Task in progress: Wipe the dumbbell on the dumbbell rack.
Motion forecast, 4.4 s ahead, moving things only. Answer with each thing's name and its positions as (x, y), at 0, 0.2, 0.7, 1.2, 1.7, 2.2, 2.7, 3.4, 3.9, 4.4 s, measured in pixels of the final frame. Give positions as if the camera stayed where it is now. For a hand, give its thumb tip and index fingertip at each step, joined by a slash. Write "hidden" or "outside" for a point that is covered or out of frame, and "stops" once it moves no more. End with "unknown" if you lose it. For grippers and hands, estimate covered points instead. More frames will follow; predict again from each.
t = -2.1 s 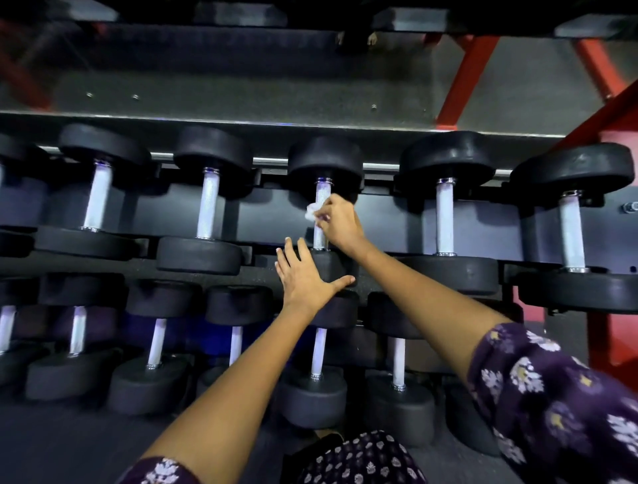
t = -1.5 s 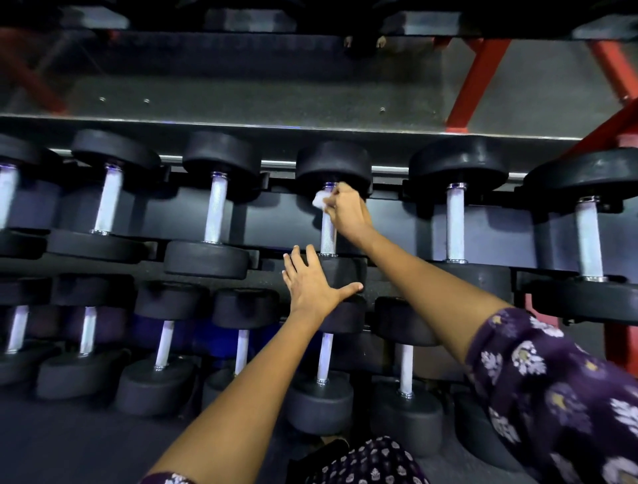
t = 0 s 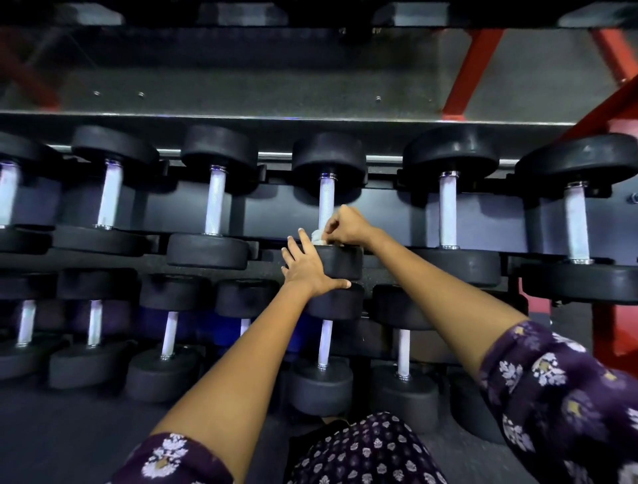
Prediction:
small white wipe: (318, 237) (332, 237) (338, 237) (317, 238) (336, 234) (334, 202) (335, 197) (339, 195) (325, 176) (324, 181)
right hand: (329, 239)/(329, 239) (340, 239)/(338, 243) (343, 240)/(339, 235) (341, 241)/(330, 239) (336, 237)/(334, 234) (335, 208)/(335, 203) (335, 211)/(329, 203) (337, 180)/(333, 187) (328, 181)/(325, 181) (332, 209)/(326, 192)

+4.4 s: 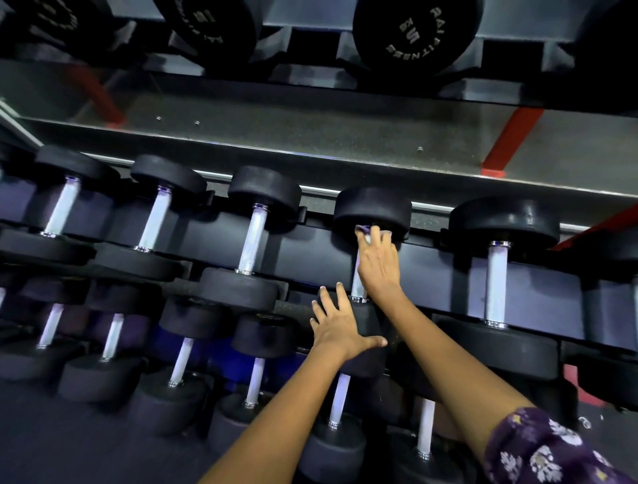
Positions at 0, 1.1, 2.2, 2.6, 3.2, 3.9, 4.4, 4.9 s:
small white wipe: (365, 234) hidden hidden (350, 251) (373, 242) (362, 247) (360, 267) (361, 277)
right hand: (369, 263)/(365, 244) (362, 275)/(356, 277) (378, 280)/(358, 284) (379, 257)/(366, 254) (358, 253)/(378, 240) (372, 239)/(369, 240) (374, 257)/(357, 260) (368, 270)/(374, 279)

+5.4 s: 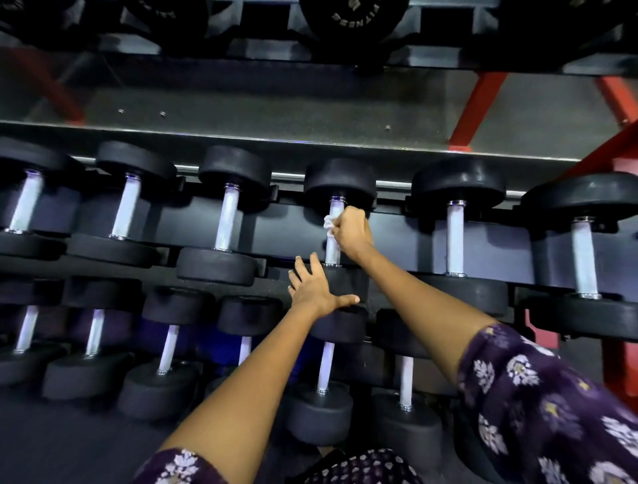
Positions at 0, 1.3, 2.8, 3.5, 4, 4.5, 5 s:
small white wipe: (330, 224) (459, 244) (443, 260) (456, 271) (452, 266) (455, 270) (468, 268)
left hand: (357, 297)/(310, 252) (475, 263)/(442, 249) (462, 267)/(457, 276) (461, 272)/(452, 269) (494, 279)/(458, 269) (496, 305)/(452, 279) (487, 306)/(451, 271)
right hand: (337, 231)/(337, 231) (463, 252)/(460, 247) (452, 264)/(450, 261) (471, 271)/(459, 271) (463, 270)/(452, 268) (470, 268)/(460, 268) (485, 270)/(474, 272)

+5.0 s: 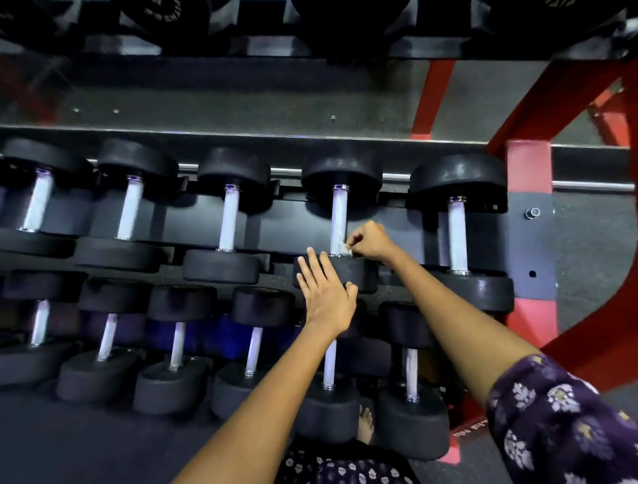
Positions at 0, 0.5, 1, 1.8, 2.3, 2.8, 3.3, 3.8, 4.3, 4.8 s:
small white wipe: (345, 248) (335, 243) (330, 229) (331, 225) (338, 194) (349, 195) (349, 207) (349, 209) (351, 225) (353, 254)
left hand: (346, 282)/(317, 251) (356, 297)/(322, 251) (352, 300)/(323, 252) (357, 283)/(328, 250) (358, 285)/(329, 249) stops
right hand: (360, 250)/(352, 252) (336, 243)/(341, 246) (338, 231)/(334, 232) (338, 228)/(336, 224) (342, 201)/(341, 202) (351, 197)/(345, 213) (349, 211)/(341, 202) (348, 209)/(342, 202) (353, 224)/(346, 218) (358, 250)/(352, 249)

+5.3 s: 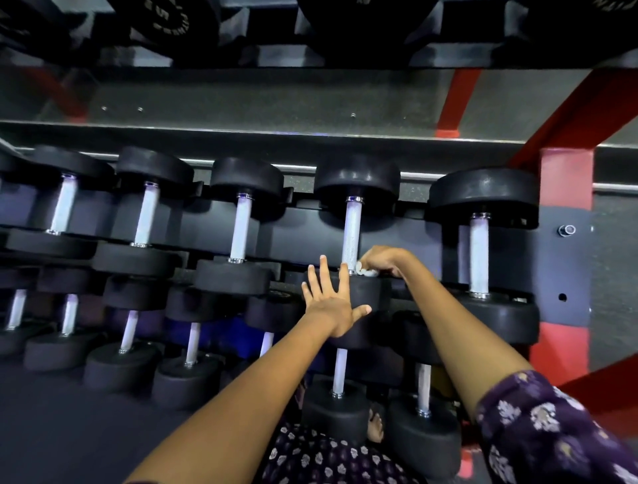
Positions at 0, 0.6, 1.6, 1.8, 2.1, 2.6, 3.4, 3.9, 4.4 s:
small white wipe: (365, 269) (345, 249) hidden hidden hidden hidden (367, 208) (352, 234) (452, 266)
left hand: (368, 306)/(341, 261) (369, 307)/(341, 262) (368, 303)/(339, 263) (368, 303)/(340, 262) (368, 303)/(341, 263) (369, 303)/(341, 264) (368, 303)/(340, 264) (368, 303)/(340, 263) (438, 314)/(409, 272)
right hand: (368, 270)/(365, 271) (353, 249)/(350, 253) (345, 255)/(341, 254) (345, 261)/(339, 264) (347, 262)/(334, 265) (359, 243)/(373, 249) (370, 207)/(362, 216) (357, 237)/(356, 242) (454, 264)/(454, 260)

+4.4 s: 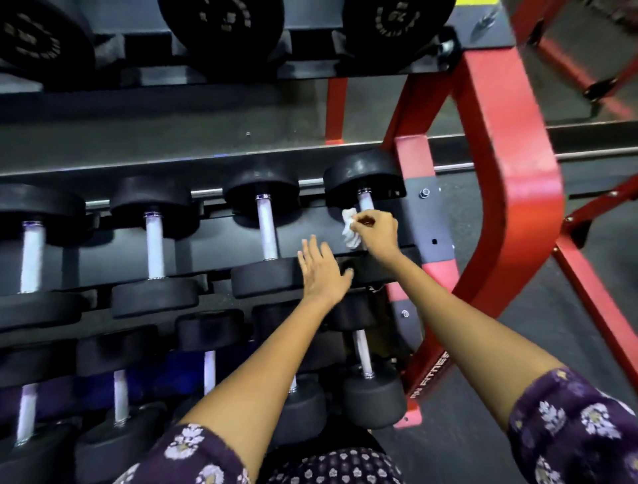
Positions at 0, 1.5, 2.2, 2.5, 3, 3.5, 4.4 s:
small white wipe: (351, 229) (367, 220) (370, 212) (377, 238) (376, 220) (370, 196) (372, 192)
left hand: (349, 267)/(321, 242) (400, 267)/(390, 244) (403, 266)/(383, 244) (404, 262)/(385, 242) (402, 263)/(388, 243) (403, 264)/(389, 243) (401, 268)/(389, 243)
right hand: (352, 226)/(351, 223) (377, 223)/(375, 223) (371, 214)/(372, 211) (375, 236)/(377, 235) (371, 220)/(374, 215) (372, 199)/(371, 197) (369, 203)/(364, 200)

